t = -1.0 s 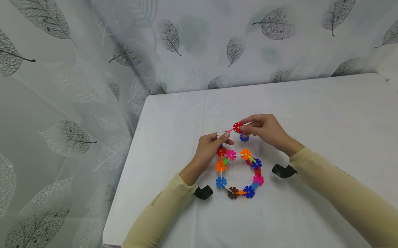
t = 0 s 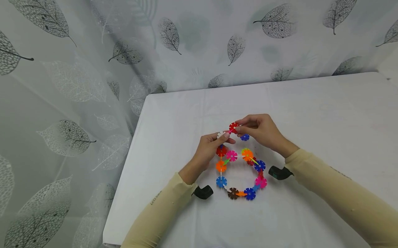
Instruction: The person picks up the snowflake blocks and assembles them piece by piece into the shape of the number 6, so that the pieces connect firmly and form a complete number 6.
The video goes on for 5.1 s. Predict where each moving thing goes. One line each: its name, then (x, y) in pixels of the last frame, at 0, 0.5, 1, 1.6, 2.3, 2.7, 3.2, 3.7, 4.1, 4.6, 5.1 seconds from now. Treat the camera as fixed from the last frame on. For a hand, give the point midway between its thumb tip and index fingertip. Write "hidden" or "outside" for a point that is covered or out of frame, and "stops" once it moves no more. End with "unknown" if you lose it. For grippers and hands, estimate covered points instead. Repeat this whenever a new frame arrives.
red snowflake block: (234, 128) (234, 130) (231, 135) (230, 134) (229, 136) (228, 136) stops
blue snowflake block: (245, 137) (245, 137) (245, 137) (245, 137) (245, 137) (245, 137) (246, 138) (245, 139) (243, 138) (240, 139) (237, 139)
right hand: (238, 127) (238, 129) (237, 132) (252, 111) (252, 127) (249, 136) (249, 138) (248, 139) (246, 138) (244, 137) (242, 138)

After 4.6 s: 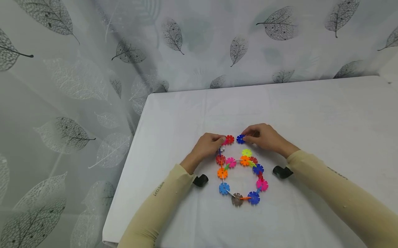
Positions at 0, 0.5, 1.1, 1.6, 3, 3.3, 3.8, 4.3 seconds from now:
right hand: (245, 138) (243, 138) (241, 140) (240, 138) (248, 152) (248, 152) (251, 150) (252, 145)

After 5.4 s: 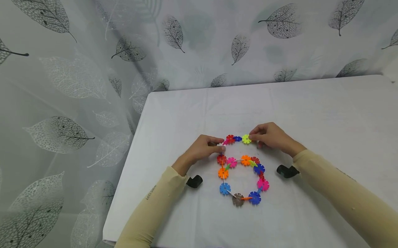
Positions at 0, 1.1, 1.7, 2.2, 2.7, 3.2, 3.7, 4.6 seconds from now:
red snowflake block: (255, 161) (255, 161) (255, 161) (255, 161) (255, 161) (255, 161) (254, 158) (257, 147)
right hand: (251, 138) (249, 137) (248, 137) (248, 136) (256, 138) (256, 154) (256, 156) (259, 148)

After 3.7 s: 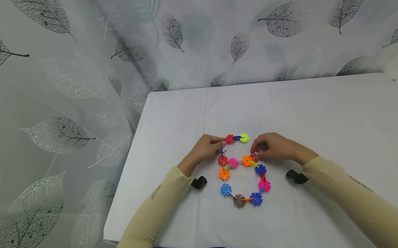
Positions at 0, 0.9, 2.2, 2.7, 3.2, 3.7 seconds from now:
red snowflake block: (254, 158) (256, 146) (252, 138) stops
right hand: (255, 156) (259, 147) (255, 138) stops

